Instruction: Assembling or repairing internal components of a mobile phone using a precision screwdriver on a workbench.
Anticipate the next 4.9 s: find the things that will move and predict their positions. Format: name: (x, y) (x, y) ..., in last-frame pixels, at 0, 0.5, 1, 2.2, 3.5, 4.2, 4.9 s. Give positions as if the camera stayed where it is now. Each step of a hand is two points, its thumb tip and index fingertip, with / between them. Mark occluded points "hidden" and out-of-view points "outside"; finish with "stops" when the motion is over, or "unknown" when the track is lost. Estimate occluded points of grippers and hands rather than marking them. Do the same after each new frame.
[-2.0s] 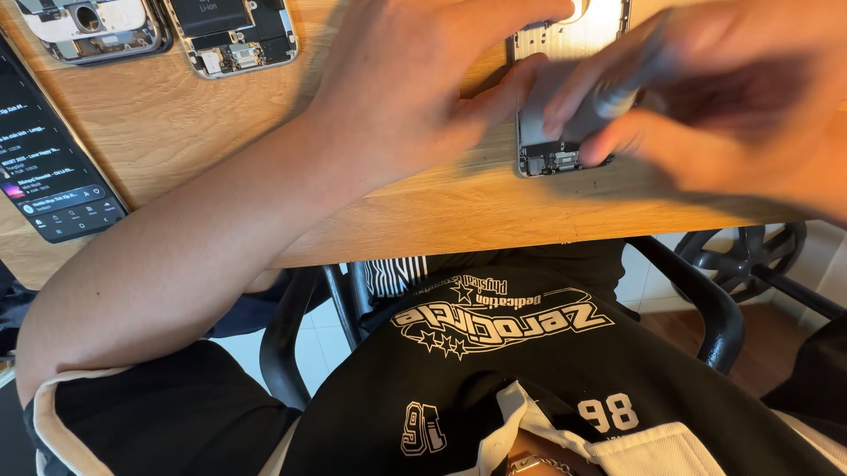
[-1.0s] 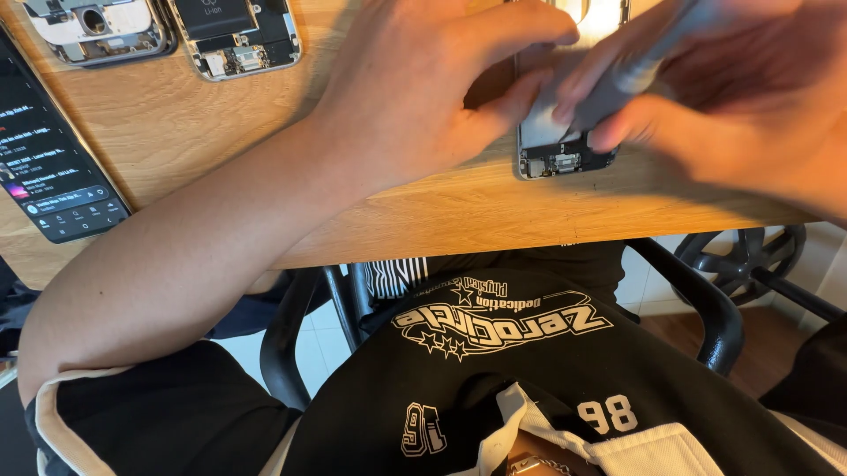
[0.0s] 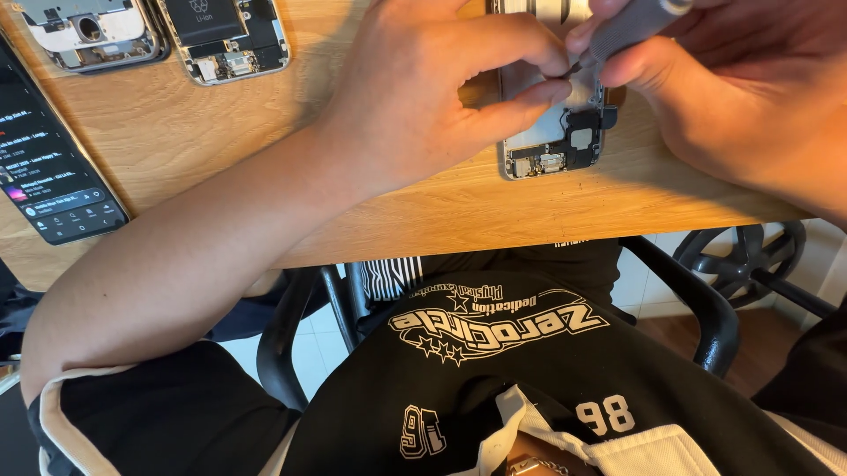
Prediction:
gray precision screwdriver: (638, 22) (580, 164) (598, 185) (590, 177) (575, 139) (599, 126) (637, 113)
left hand: (563, 87)/(546, 82) (527, 69)/(521, 17) (528, 106)/(556, 3) (536, 97)/(559, 1) (531, 125)/(546, 83) (526, 123)/(549, 81) (540, 58)/(536, 61)
right hand: (602, 45)/(596, 39) (576, 209)/(591, 178) (643, 239)/(596, 183) (621, 200)/(608, 204) (577, 180)/(583, 121) (605, 171)/(621, 124) (631, 118)/(622, 70)

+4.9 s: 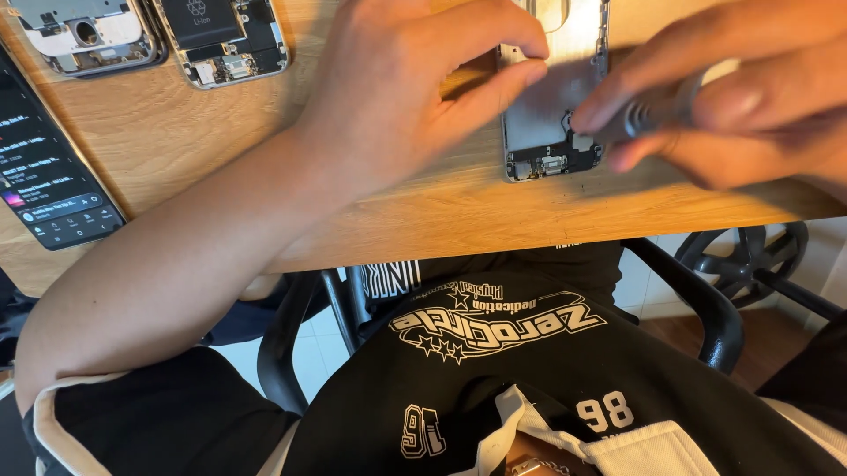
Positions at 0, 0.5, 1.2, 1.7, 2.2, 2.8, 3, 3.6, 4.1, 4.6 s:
gray precision screwdriver: (639, 118) (596, 156) (615, 182) (625, 203) (607, 179) (608, 173) (600, 174) (615, 104) (589, 137) (589, 138)
left hand: (541, 63)/(538, 66) (530, 100)/(548, 5) (546, 167)/(578, 9) (544, 178)/(577, 15) (548, 178)/(579, 16) (546, 179)/(575, 17) (551, 179)/(577, 14) (547, 170)/(570, 83) (534, 167)/(552, 83) (535, 168)/(554, 82)
right hand: (632, 122)/(623, 75) (632, 194)/(615, 172) (652, 241)/(616, 194) (647, 236)/(621, 227) (631, 223)/(620, 209) (621, 220)/(624, 197) (639, 193)/(616, 200) (610, 135)/(639, 73) (604, 159)/(596, 127) (602, 160)/(593, 133)

